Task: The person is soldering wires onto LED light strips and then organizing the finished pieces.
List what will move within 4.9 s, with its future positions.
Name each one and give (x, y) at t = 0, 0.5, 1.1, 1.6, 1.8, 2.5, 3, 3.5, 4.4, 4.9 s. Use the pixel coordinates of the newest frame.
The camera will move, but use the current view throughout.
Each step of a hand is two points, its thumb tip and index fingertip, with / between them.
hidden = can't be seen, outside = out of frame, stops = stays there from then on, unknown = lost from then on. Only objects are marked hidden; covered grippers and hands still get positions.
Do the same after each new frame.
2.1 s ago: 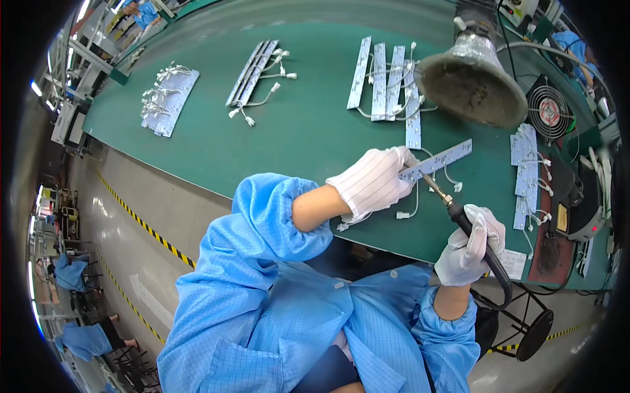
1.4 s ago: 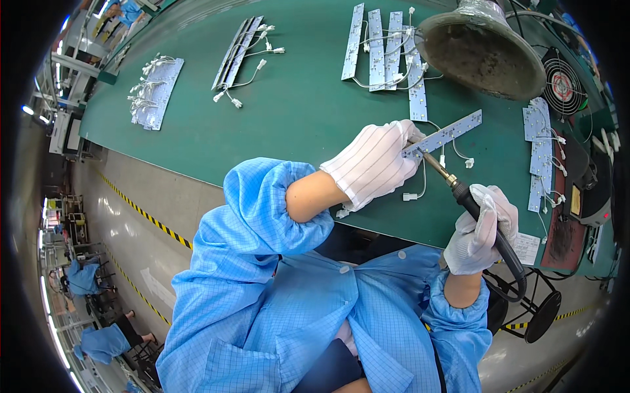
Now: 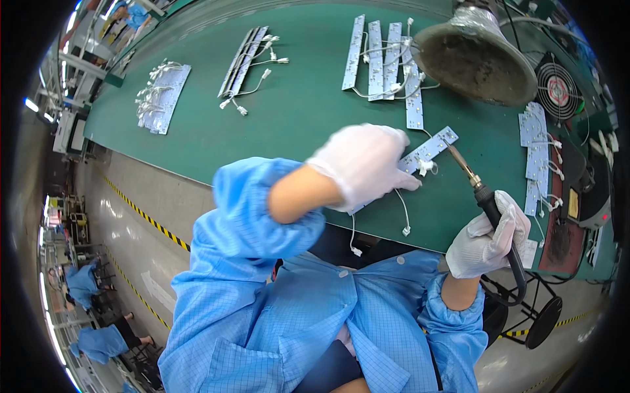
soldering iron: (488, 204) (473, 208) (468, 208) (470, 209) (467, 208) (480, 204) (482, 204) (472, 207) stops
LED strip with white wires: (406, 167) (409, 163) (407, 162) (404, 160) (403, 161) (360, 174) (375, 177) (381, 186) stops
left hand: (409, 180)/(389, 149) (416, 172)/(416, 152) (415, 170)/(411, 151) (413, 169)/(407, 151) (414, 168)/(407, 152) (385, 182)/(362, 156) (411, 163)/(389, 140) (414, 170)/(417, 158) stops
right hand: (495, 201)/(509, 206) (486, 208)/(495, 208) (474, 210)/(488, 205) (478, 204)/(489, 208) (479, 202)/(488, 206) (491, 199)/(500, 202) (494, 199)/(502, 202) (477, 208)/(493, 203) (482, 203)/(494, 205) (477, 204)/(489, 206)

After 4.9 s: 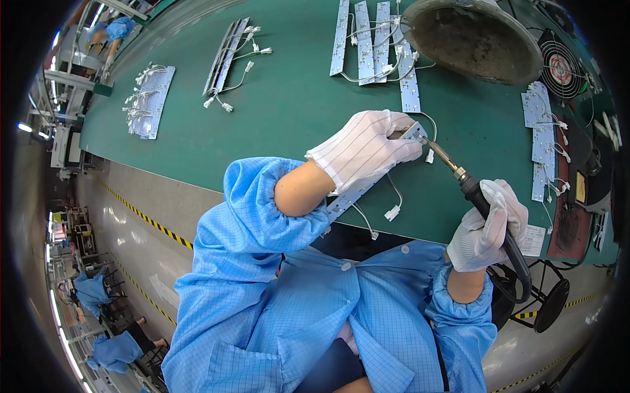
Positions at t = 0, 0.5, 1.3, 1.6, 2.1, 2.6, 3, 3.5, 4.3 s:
soldering iron: (475, 196) (488, 191) (490, 190) (485, 181) (491, 186) (513, 178) (471, 197) (461, 195) (460, 196)
LED strip with white wires: (376, 172) (363, 175) (224, 59) (211, 62) stops
LED strip with white wires: (340, 36) (340, 36) (340, 36) (340, 36) (338, 20) (390, 119) (435, 124) (432, 123) (430, 120)
left hand: (416, 155)/(411, 144) (385, 153)/(372, 111) (214, 61)/(215, 60) (272, 42)/(272, 39) (339, 33)/(327, 25) (371, 157)/(378, 139) (412, 159)/(409, 151) (411, 157)/(410, 147) (408, 155)/(407, 145)
right hand: (483, 192)/(496, 197) (497, 185)/(507, 189) (491, 186)/(508, 177) (491, 180)/(499, 167) (497, 201)/(510, 168) (514, 187)/(534, 184) (475, 195)/(489, 189) (477, 199)/(473, 190) (470, 194)/(477, 196)

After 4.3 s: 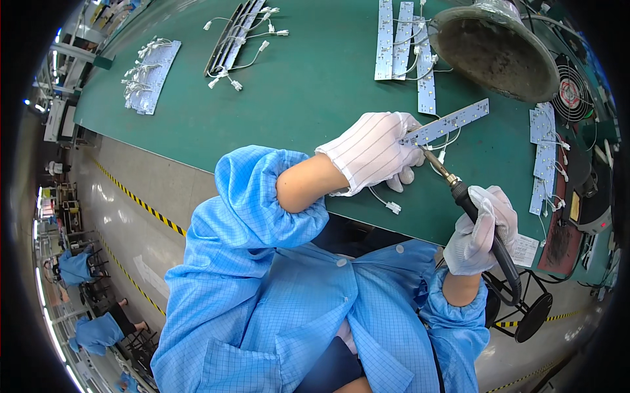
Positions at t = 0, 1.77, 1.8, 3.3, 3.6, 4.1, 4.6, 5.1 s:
soldering iron: (468, 201) (479, 201) (479, 202) (476, 203) (487, 201) stops
LED strip with white wires: (445, 124) (411, 149) (411, 149) (408, 147) (369, 168) (381, 168) stops
left hand: (420, 155)/(418, 146) (421, 154)/(420, 138) (422, 154)/(419, 138) (421, 152)/(413, 132) (387, 171)/(373, 139) (429, 161)/(417, 142) (428, 156)/(419, 144) (423, 154)/(421, 142)
right hand: (476, 201)/(485, 203) (487, 206)/(498, 205) (488, 205)/(498, 204) (484, 200)/(495, 204) (496, 198)/(508, 203) (496, 204)/(504, 205) (483, 202)/(500, 199) (493, 200)/(502, 203)

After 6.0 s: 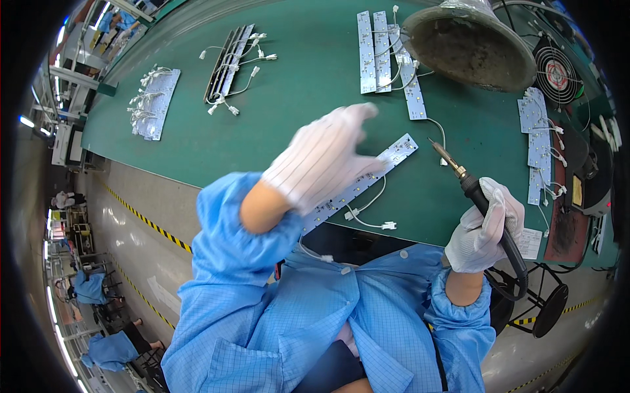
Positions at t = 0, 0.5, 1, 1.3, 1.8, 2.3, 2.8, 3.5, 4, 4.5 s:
soldering iron: (476, 195) (481, 201) (478, 188) (477, 188) (477, 188) (473, 192) (477, 184) (450, 206) stops
LED strip with white wires: (358, 186) (337, 191) (171, 73) (214, 67) (201, 64) hidden hidden hidden hidden hidden
LED strip with white wires: (366, 52) (366, 52) (366, 52) (366, 52) (366, 52) (343, 32) (341, 140) (409, 139) stops
left hand: (383, 166)/(374, 128) (326, 202)/(328, 184) (183, 70)/(184, 70) (208, 71)/(213, 64) (335, 45)/(317, 35) (342, 43)/(343, 40) (321, 165)/(331, 149) (387, 177)/(385, 163) (389, 179)/(389, 156) (386, 182)/(383, 173)
right hand: (487, 191)/(496, 191) (480, 205)/(499, 185) (482, 187)/(494, 175) (479, 189)/(491, 177) (475, 190)/(485, 171) (474, 190)/(484, 177) (476, 196)/(485, 181) (470, 208)/(459, 200) (470, 204)/(464, 200) (467, 201)/(474, 200)

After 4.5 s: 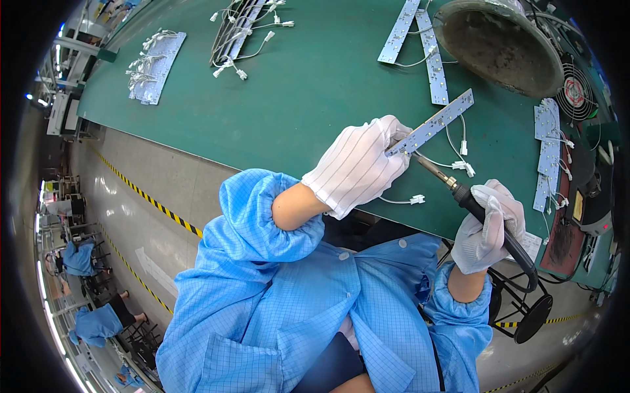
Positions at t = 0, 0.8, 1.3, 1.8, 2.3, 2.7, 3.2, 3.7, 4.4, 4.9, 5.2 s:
soldering iron: (470, 202) (466, 201) (495, 198) (482, 200) (475, 198) (480, 200) (474, 199) (490, 198) (481, 201) (480, 201) (489, 201)
LED strip with white wires: (430, 126) (429, 125) (408, 157) (411, 148) (408, 148) (406, 146) (407, 145) (367, 172) (381, 180) stops
left hand: (402, 165)/(399, 155) (399, 168)/(393, 159) (420, 165)/(406, 136) (423, 151)/(414, 139) (425, 151)/(413, 135) (421, 153)/(412, 134) (423, 147)/(408, 133) (410, 153)/(380, 113) (429, 152)/(414, 138) (431, 155)/(413, 135) (433, 158)/(410, 136)
right hand: (483, 196)/(493, 196) (483, 199)/(487, 194) (505, 191)/(518, 198) (487, 194)/(503, 194) (487, 195)/(502, 193) (494, 194)/(502, 201) (480, 197)/(495, 200) (497, 193)/(511, 197) (498, 207)/(494, 194) (487, 194)/(503, 198) (499, 193)/(510, 198)

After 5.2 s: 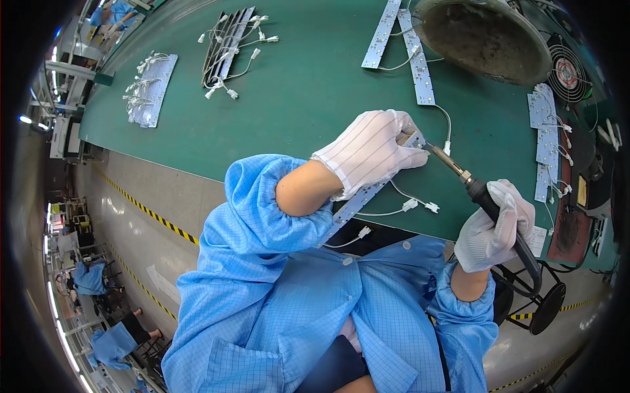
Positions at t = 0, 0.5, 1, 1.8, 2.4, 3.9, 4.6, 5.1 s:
soldering iron: (484, 199) (480, 198) (478, 201) (496, 196) (514, 205) hidden hidden hidden
LED strip with white wires: (372, 185) (372, 185) (371, 186) (244, 93) (212, 42) hidden hidden hidden
left hand: (425, 161)/(401, 140) (423, 162)/(404, 139) (421, 164)/(403, 140) (244, 111)/(244, 98) (236, 63)/(214, 50) (260, 68)/(247, 47) (264, 61)/(257, 52) (266, 57)/(258, 50)
right hand: (495, 190)/(505, 195) (494, 187)/(504, 194) (494, 190)/(501, 196) (504, 194)/(516, 184) (516, 206)/(512, 197) (493, 188)/(501, 207) (465, 212)/(477, 213) (496, 202)/(506, 188)

